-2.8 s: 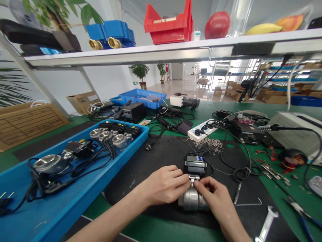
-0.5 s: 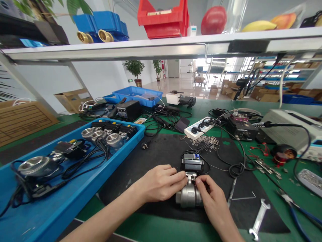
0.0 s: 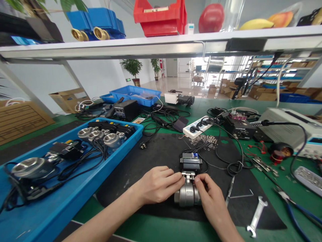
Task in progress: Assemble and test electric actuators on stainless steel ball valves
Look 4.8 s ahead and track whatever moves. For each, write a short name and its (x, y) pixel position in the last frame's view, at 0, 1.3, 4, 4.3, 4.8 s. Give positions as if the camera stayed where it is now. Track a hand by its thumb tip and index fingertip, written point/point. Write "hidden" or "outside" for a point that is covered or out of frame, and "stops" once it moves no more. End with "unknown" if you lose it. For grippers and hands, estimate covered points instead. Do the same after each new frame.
silver open-end wrench: (257, 216) (257, 216) hidden (216, 187) (213, 193)
left hand: (178, 186)/(185, 181) (178, 185)/(187, 179) (191, 211)/(198, 196) (193, 213)/(197, 198) (195, 211)/(196, 198)

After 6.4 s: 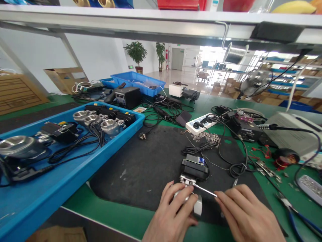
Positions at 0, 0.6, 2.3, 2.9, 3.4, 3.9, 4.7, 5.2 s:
steel ball valve with black electric actuator: (190, 181) (192, 183) (194, 182) (191, 184) (192, 184) (190, 196) (192, 185) (192, 186)
silver open-end wrench: (211, 194) (218, 195) (205, 191) (210, 191) (217, 190) (182, 174) (201, 184) hidden
left hand: (194, 212)/(198, 199) (193, 216)/(200, 201) (183, 181)/(183, 186) (180, 184)/(183, 188) (180, 184)/(183, 189) (182, 197)/(184, 186) (184, 195)/(185, 186) (203, 213)/(187, 188)
right hand: (225, 202)/(215, 198) (235, 212)/(223, 198) (208, 190)/(211, 199) unknown

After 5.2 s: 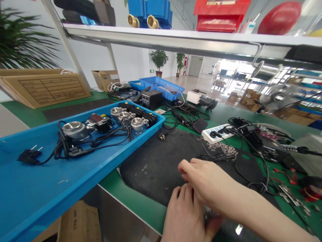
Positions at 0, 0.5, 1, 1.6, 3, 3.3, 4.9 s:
steel ball valve with black electric actuator: (211, 192) (212, 193) (210, 181) (212, 193) hidden hidden (210, 191)
silver open-end wrench: hidden hidden hidden hidden (194, 175) (199, 167) (223, 196)
left hand: (220, 220)/(204, 193) (212, 211)/(203, 192) (205, 197)/(200, 189) (214, 232)/(204, 190) unknown
right hand: (188, 178)/(185, 178) (191, 166)/(199, 184) (218, 175)/(226, 195) (176, 164)/(192, 178) (179, 180)/(188, 188) (185, 165)/(188, 175) (240, 202)/(237, 208)

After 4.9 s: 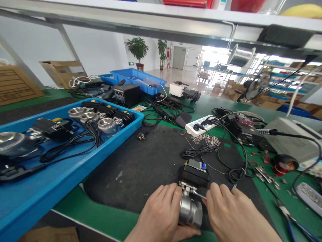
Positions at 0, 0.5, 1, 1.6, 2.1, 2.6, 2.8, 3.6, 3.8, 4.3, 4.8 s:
steel ball valve with black electric actuator: (192, 190) (191, 188) (191, 187) (190, 189) (224, 208) (230, 180) (228, 175) (233, 175) (231, 172) (227, 168) (230, 171)
silver open-end wrench: (203, 197) (204, 192) (206, 187) (267, 207) (286, 214) stops
bundled black power cord: (194, 153) (194, 153) (194, 153) (194, 153) (194, 153) (194, 153) (194, 153) (195, 141) (194, 144) (188, 148) (188, 148)

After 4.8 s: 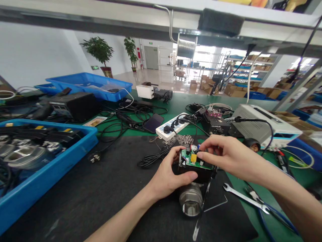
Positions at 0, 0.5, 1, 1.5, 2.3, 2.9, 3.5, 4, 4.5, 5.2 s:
steel ball valve with black electric actuator: (194, 180) (194, 188) (195, 193) (195, 192) (195, 193) (195, 194) (193, 194) (193, 194) (194, 193) (196, 192)
left hand: (197, 176)/(188, 150) (200, 199)/(190, 157) (203, 213)/(193, 165) (202, 211)/(193, 164) (201, 212)/(193, 164) (201, 210)/(192, 163) (200, 214)/(192, 165) (199, 211)/(192, 164) (199, 207)/(193, 163) (198, 207)/(192, 163)
right hand: (201, 154)/(202, 153) (210, 173)/(210, 174) (221, 190)/(219, 195) (217, 189)/(211, 190) (214, 187)/(219, 193) (213, 186)/(219, 191) (218, 190)/(221, 196) (214, 185)/(221, 192) (210, 186)/(212, 184) (212, 185)/(219, 185)

